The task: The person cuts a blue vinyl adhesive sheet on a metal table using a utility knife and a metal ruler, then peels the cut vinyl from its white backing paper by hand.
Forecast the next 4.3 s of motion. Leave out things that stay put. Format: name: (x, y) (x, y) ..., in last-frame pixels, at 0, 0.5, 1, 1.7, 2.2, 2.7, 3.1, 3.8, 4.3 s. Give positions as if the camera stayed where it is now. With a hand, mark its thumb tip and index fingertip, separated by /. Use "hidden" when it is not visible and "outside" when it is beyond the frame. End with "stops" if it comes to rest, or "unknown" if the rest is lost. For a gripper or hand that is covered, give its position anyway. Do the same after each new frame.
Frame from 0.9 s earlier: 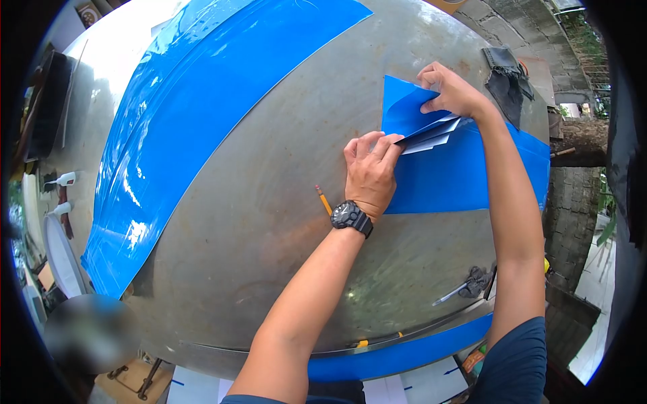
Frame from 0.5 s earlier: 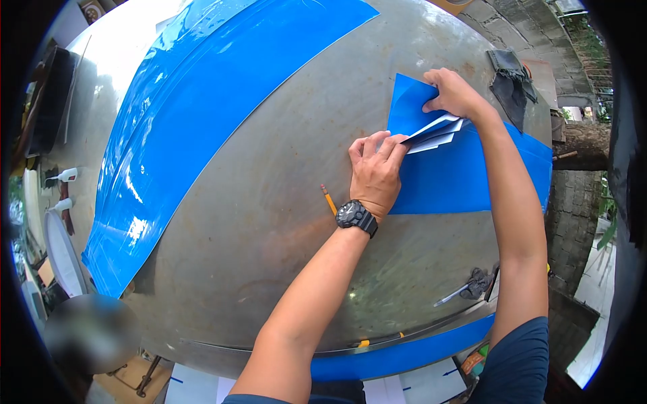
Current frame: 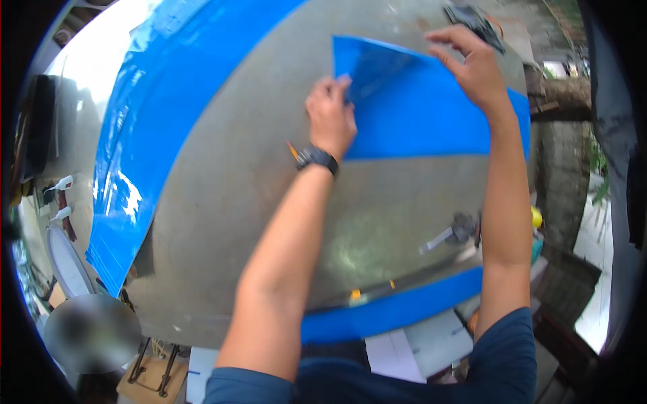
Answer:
stack of blue vinyl sheets with white backing: (430, 111) (449, 105) stops
long metal ruler: (349, 301) (349, 301) (349, 301) (341, 297) (332, 301) (297, 247) (312, 233) stops
left hand: (347, 104)/(345, 80) (259, 318)/(252, 313) (260, 338)/(251, 332) (293, 314)/(290, 301) (286, 327)/(282, 321) (258, 282)/(255, 273) (267, 304)/(271, 298) (277, 341)/(275, 336) (305, 360)/(299, 357)
right hand: (433, 54)/(432, 42) (429, 308)/(430, 304) (397, 362)/(400, 354) (380, 367)/(379, 365) (375, 376)/(376, 372) (380, 375)/(382, 371) (373, 375)/(374, 372) (391, 357)/(391, 353) (438, 320)/(436, 318)

